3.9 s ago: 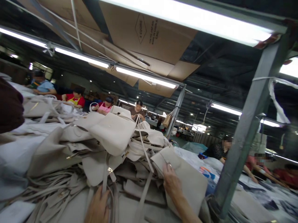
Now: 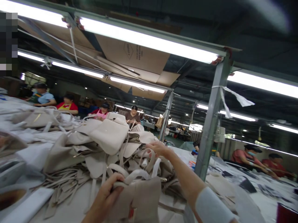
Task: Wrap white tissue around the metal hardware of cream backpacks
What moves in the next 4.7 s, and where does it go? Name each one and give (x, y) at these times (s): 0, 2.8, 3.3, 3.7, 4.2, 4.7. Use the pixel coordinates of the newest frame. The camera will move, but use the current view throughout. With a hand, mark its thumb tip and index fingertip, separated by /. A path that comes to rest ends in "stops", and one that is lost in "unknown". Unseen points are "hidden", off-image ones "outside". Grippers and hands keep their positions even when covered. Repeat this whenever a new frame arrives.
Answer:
cream backpack with gold clasp: (137, 202) (133, 201) (133, 201) (135, 203) (133, 186) (137, 195)
left hand: (123, 185)/(124, 185) (97, 191)/(96, 205) unknown

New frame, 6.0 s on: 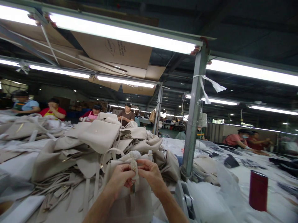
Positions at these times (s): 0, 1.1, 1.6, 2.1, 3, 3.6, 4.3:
left hand: (135, 173)/(135, 174) (136, 172)/(136, 175) (134, 174)/(129, 175) (129, 170)/(129, 178) (134, 175)/(133, 174) (128, 170)/(130, 171) (127, 172)/(129, 174)
right hand: (136, 171)/(135, 163) (135, 178)/(135, 173) (136, 182)/(138, 177) (134, 193)/(132, 188) (131, 218)/(129, 210) outside (162, 207)/(166, 207)

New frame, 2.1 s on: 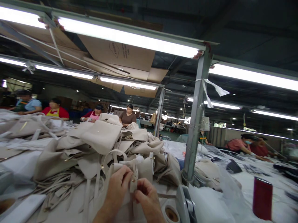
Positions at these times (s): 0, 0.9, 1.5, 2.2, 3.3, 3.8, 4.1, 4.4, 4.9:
cream backpack with gold clasp: (130, 189) (130, 198) (128, 194) (128, 193) (128, 194) (125, 189) (125, 190) (126, 189) (129, 188)
white tissue sheet: hidden outside outside outside outside (150, 210) (145, 201) (138, 189) (128, 189)
left hand: (131, 171)/(131, 179) (136, 176)/(135, 176) (130, 171)/(132, 173) (129, 173)/(131, 175) (129, 180)/(127, 187) (125, 187)/(124, 195) (126, 187)/(123, 200) (128, 187)/(129, 198) (129, 188)/(129, 193)
right hand: (136, 195)/(134, 189) (132, 220)/(131, 212) outside (163, 211)/(167, 211) outside unknown

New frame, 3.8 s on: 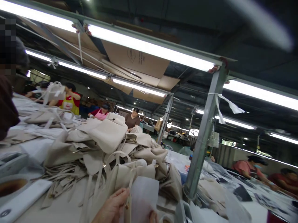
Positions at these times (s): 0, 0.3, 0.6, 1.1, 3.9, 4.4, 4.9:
cream backpack with gold clasp: (129, 191) (129, 191) (130, 191) (133, 190) (130, 197) (132, 194) (130, 193)
white tissue sheet: (149, 219) (145, 208) (140, 194) (131, 192) (140, 195) (136, 194) (130, 197)
left hand: (130, 189)/(128, 196) (131, 189)/(126, 202) (133, 190)/(131, 201) (133, 190)/(132, 196) (141, 183)/(138, 190) (141, 184)/(138, 189) (135, 182)/(132, 189)

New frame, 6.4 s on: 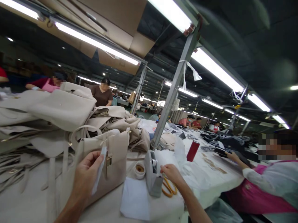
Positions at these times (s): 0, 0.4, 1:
white tissue sheet: (99, 168) (98, 169) (103, 157)

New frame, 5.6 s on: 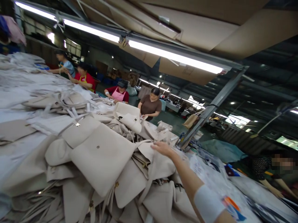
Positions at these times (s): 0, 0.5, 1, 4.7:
cream backpack with gold clasp: (142, 173) (146, 174) (155, 201) hidden
right hand: (150, 146)/(152, 145) (164, 159)/(161, 162) (180, 195)/(177, 199) unknown

